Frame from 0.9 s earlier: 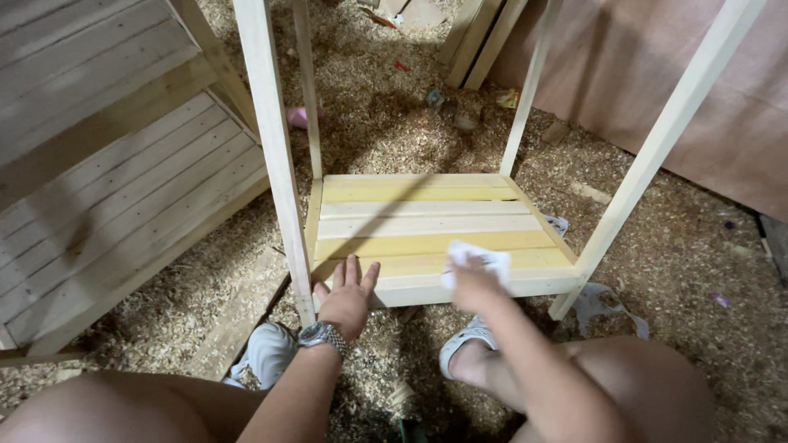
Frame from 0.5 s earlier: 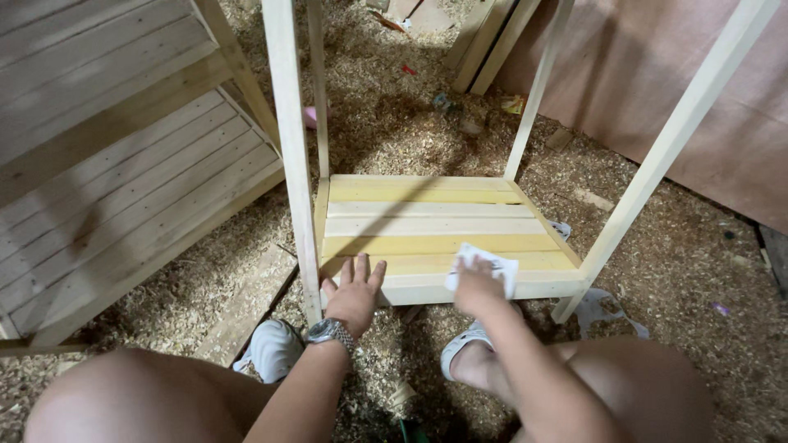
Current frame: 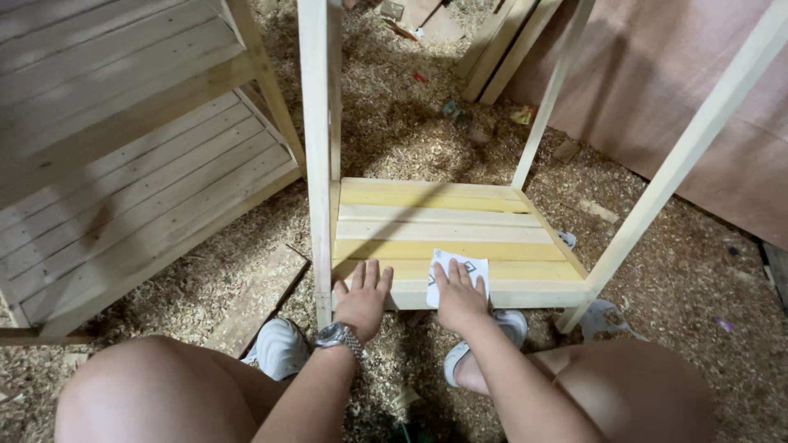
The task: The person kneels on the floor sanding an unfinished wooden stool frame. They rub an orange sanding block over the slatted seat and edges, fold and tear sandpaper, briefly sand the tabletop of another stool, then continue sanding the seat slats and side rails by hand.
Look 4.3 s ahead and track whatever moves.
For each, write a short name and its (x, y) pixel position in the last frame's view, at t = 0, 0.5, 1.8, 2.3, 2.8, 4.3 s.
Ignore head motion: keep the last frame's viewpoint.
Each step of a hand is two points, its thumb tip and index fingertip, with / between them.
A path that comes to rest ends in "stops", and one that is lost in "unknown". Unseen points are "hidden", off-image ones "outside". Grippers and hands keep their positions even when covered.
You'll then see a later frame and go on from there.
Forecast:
white-backed orange sandpaper: (458, 278) (459, 277) (380, 282) (394, 284) (362, 270) (341, 264)
left hand: (365, 304)/(388, 266) (331, 270)/(308, 266) (345, 266)/(326, 260) (345, 259)/(329, 252) (332, 241)/(332, 231) (334, 243)/(338, 238)
right hand: (444, 314)/(439, 264) (446, 309)/(440, 263) (384, 315)/(362, 271) (392, 315)/(375, 272) (353, 289)/(349, 273) (328, 288)/(354, 239)

